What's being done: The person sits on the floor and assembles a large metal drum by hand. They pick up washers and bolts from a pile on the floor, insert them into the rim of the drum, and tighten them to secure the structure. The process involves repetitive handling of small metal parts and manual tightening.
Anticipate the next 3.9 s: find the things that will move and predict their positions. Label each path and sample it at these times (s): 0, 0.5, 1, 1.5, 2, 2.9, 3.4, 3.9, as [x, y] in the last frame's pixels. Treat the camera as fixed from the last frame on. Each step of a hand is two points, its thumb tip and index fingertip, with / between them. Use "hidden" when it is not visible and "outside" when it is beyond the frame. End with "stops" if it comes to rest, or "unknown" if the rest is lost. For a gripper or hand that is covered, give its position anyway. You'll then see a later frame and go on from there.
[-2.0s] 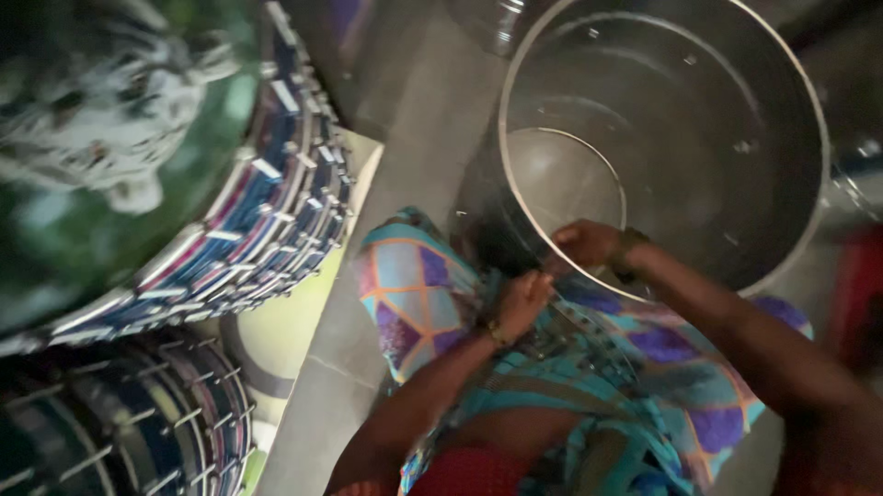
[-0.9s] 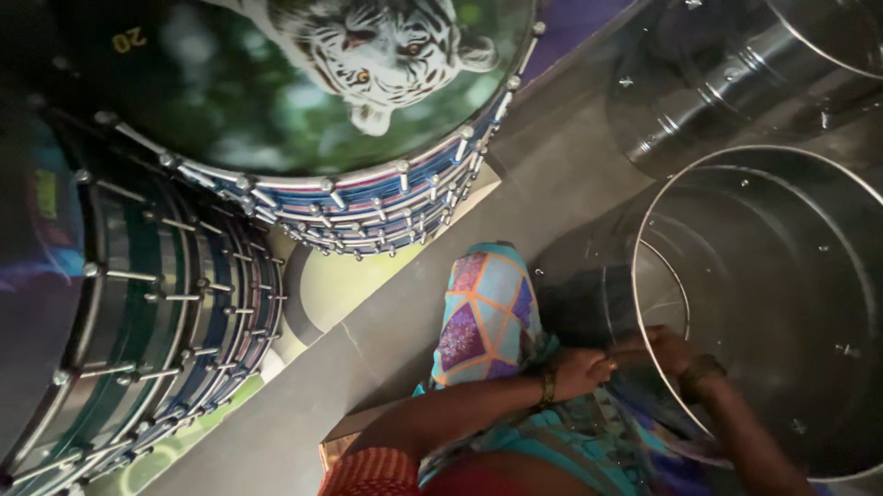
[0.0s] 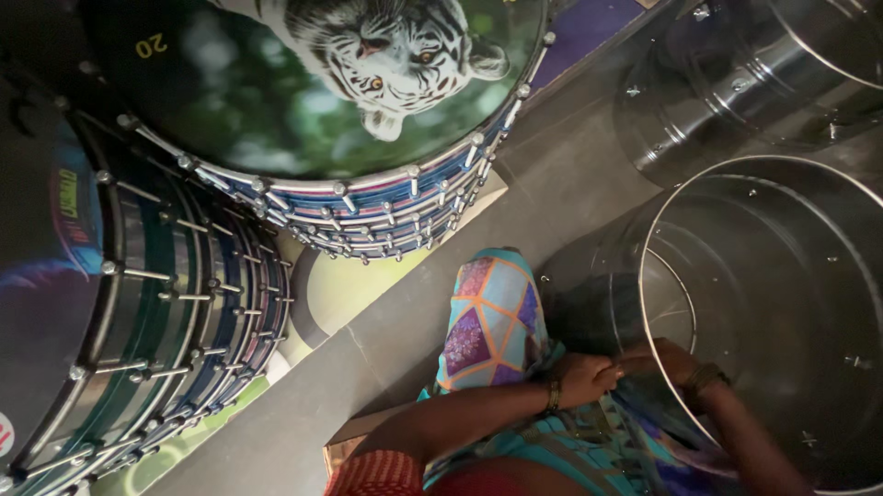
large open steel drum shell: [752, 320] [753, 317] [747, 314] [748, 319] [773, 307] [763, 307] stops
right hand: [623, 363]/[617, 367] [631, 358]/[614, 355] [641, 331]/[629, 353] [637, 353]/[614, 357] [654, 334]/[637, 345] [636, 338]/[627, 347] [647, 323]/[636, 329] [648, 324]/[637, 323]

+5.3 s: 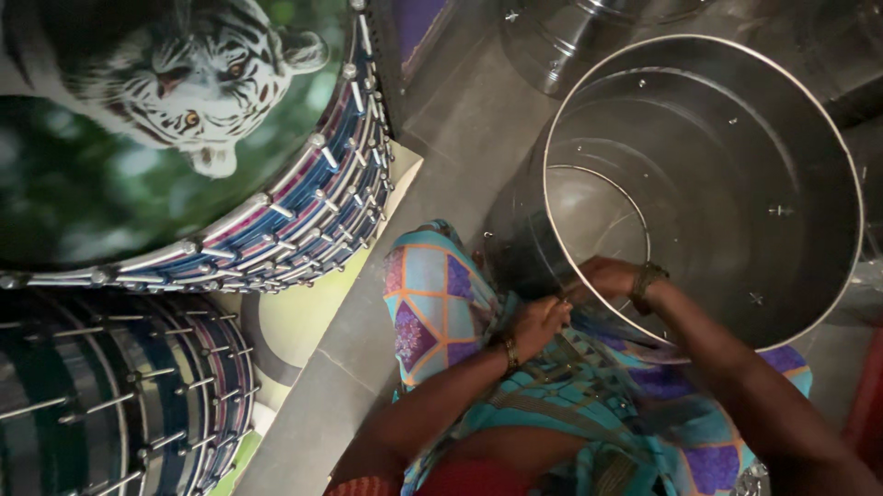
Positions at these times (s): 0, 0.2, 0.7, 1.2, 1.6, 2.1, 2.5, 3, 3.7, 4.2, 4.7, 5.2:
large open steel drum shell: [682, 196] [682, 194] [681, 194] [678, 192] [680, 196] [678, 192] [677, 204] [688, 220] [687, 214] [696, 212] [688, 224] [658, 208]
left hand: [567, 305]/[563, 319] [567, 306]/[567, 314] [567, 305]/[565, 317] [564, 306]/[566, 313] [566, 309]/[563, 319] [566, 307]/[564, 319] [565, 310]/[566, 318] [539, 290]/[549, 316] [535, 285]/[545, 315] [540, 284]/[548, 316] [537, 286]/[547, 315] [578, 311]/[573, 316]
right hand: [574, 298]/[566, 296] [572, 284]/[562, 288] [567, 299]/[559, 290] [563, 299]/[566, 298] [569, 298]/[565, 294] [572, 295]/[564, 294] [581, 286]/[573, 284] [562, 296]/[594, 246] [588, 305]/[620, 310] [662, 277]/[673, 278] [597, 277]/[616, 290] [616, 293]/[627, 285]

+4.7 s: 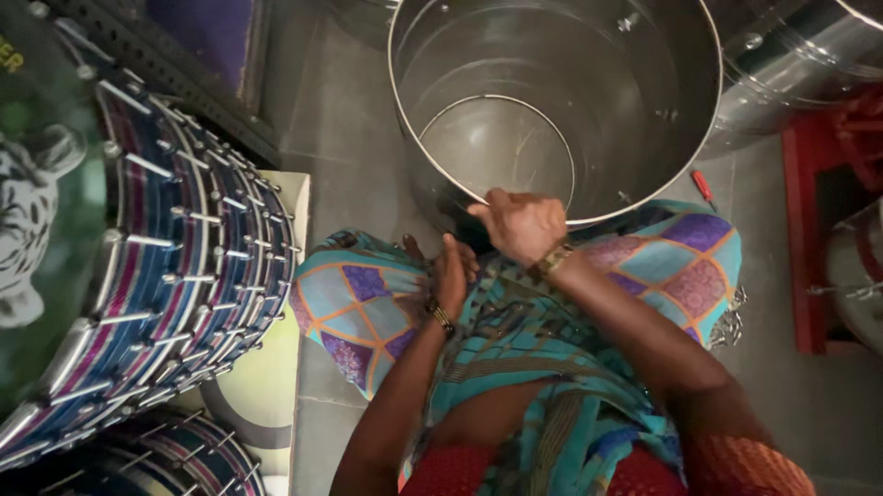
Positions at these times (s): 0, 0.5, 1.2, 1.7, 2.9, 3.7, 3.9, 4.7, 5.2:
large open steel drum shell: [552, 99] [516, 100] [468, 98] stops
left hand: [445, 235]/[471, 255] [490, 239]/[495, 243] [493, 323]/[492, 317] [480, 327]/[480, 324] [466, 332]/[461, 333] [466, 335]/[462, 324] [465, 333]/[460, 322] [469, 333]/[465, 328] [471, 333]/[463, 332]
right hand: [472, 208]/[498, 210] [488, 218]/[498, 203] [730, 281]/[723, 286] [606, 306]/[603, 313] [596, 305]/[595, 303] [573, 289]/[572, 292] [571, 289]/[571, 296] [620, 309]/[614, 308] [597, 299]/[604, 300]

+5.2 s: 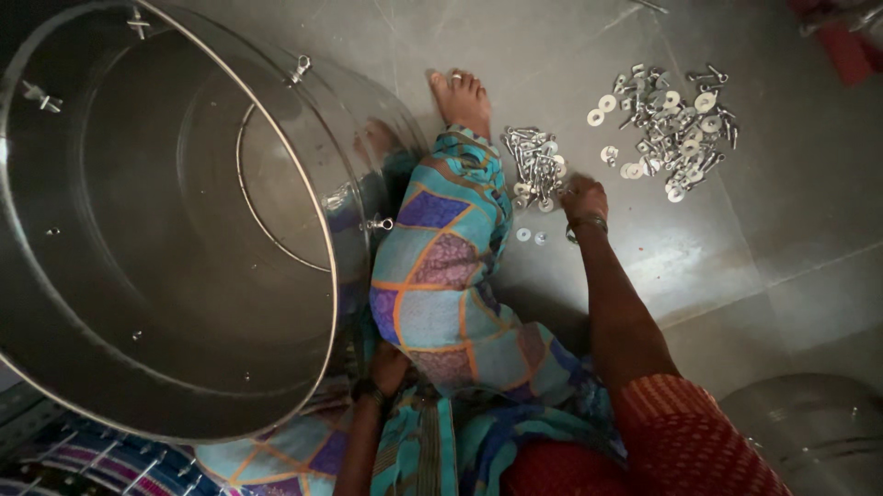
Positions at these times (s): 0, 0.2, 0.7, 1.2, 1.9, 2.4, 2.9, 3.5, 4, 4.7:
steel eye bolt: hidden hidden hidden hidden hidden hidden [561, 170] [418, 323] [423, 302] [412, 314]
flat metal washer: hidden hidden hidden hidden hidden hidden hidden [421, 324] [408, 303] [408, 312]
left hand: [411, 345]/[414, 338] [414, 343]/[420, 338] [414, 342]/[416, 339] [422, 334]/[424, 337] [422, 320]/[421, 322] [428, 326]/[429, 323] [438, 310]/[435, 307] [374, 318]/[401, 303] [401, 306]/[408, 284] [401, 316]/[398, 296]
right hand: [559, 190]/[571, 183] [561, 193]/[570, 183] [563, 194]/[573, 182] [569, 187]/[576, 182] [571, 187]/[572, 185] [552, 198]/[565, 185] [557, 167]/[568, 173] [409, 345]/[424, 339] [420, 310]/[411, 292] [419, 321]/[423, 313]

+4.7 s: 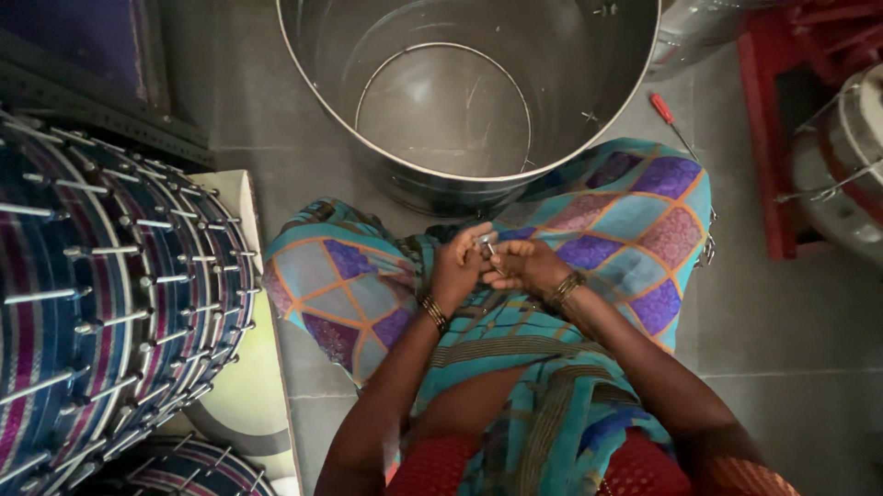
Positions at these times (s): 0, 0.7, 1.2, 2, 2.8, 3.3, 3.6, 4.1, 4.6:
large open steel drum shell: [464, 80] [464, 80] [464, 80] [464, 80] [464, 80] [464, 80] [464, 80] [464, 80] [433, 88]
steel eye bolt: [487, 248] [503, 258] [498, 254] hidden [500, 198] [499, 202] [496, 209] stops
flat metal washer: [483, 245] [504, 261] hidden hidden hidden hidden [522, 241] [580, 198] hidden
left hand: [478, 244]/[487, 225] [498, 267]/[509, 232] [504, 265]/[506, 230] [509, 248]/[522, 218] [441, 214]/[457, 206] [485, 217]/[494, 213] [494, 218]/[506, 217] [491, 216]/[501, 213] [490, 217]/[499, 220]
right hand: [494, 256]/[486, 256] [512, 249]/[496, 248] [509, 254]/[500, 250] [515, 244]/[506, 246] [508, 209]/[498, 214] [516, 195]/[500, 213] [529, 235]/[515, 220] [580, 191]/[572, 178] [537, 167]/[522, 159]

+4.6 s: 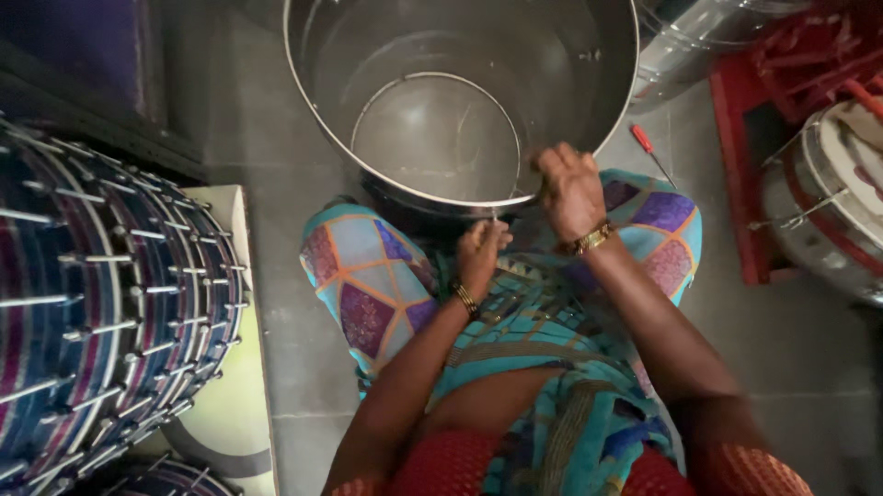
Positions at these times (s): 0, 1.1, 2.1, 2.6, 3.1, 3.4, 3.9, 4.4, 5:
large open steel drum shell: [458, 96] [488, 98] stops
steel eye bolt: [495, 216] [487, 252] stops
left hand: [496, 226]/[504, 229] [489, 255]/[494, 262] [487, 258]/[493, 267] stops
right hand: [548, 175]/[535, 166] [483, 173]/[475, 170] [470, 216]/[465, 220] [484, 242]/[475, 239] [488, 250]/[488, 236] [478, 249]/[476, 243] [466, 245]/[487, 245] [467, 244]/[486, 243] [485, 232]/[487, 235]

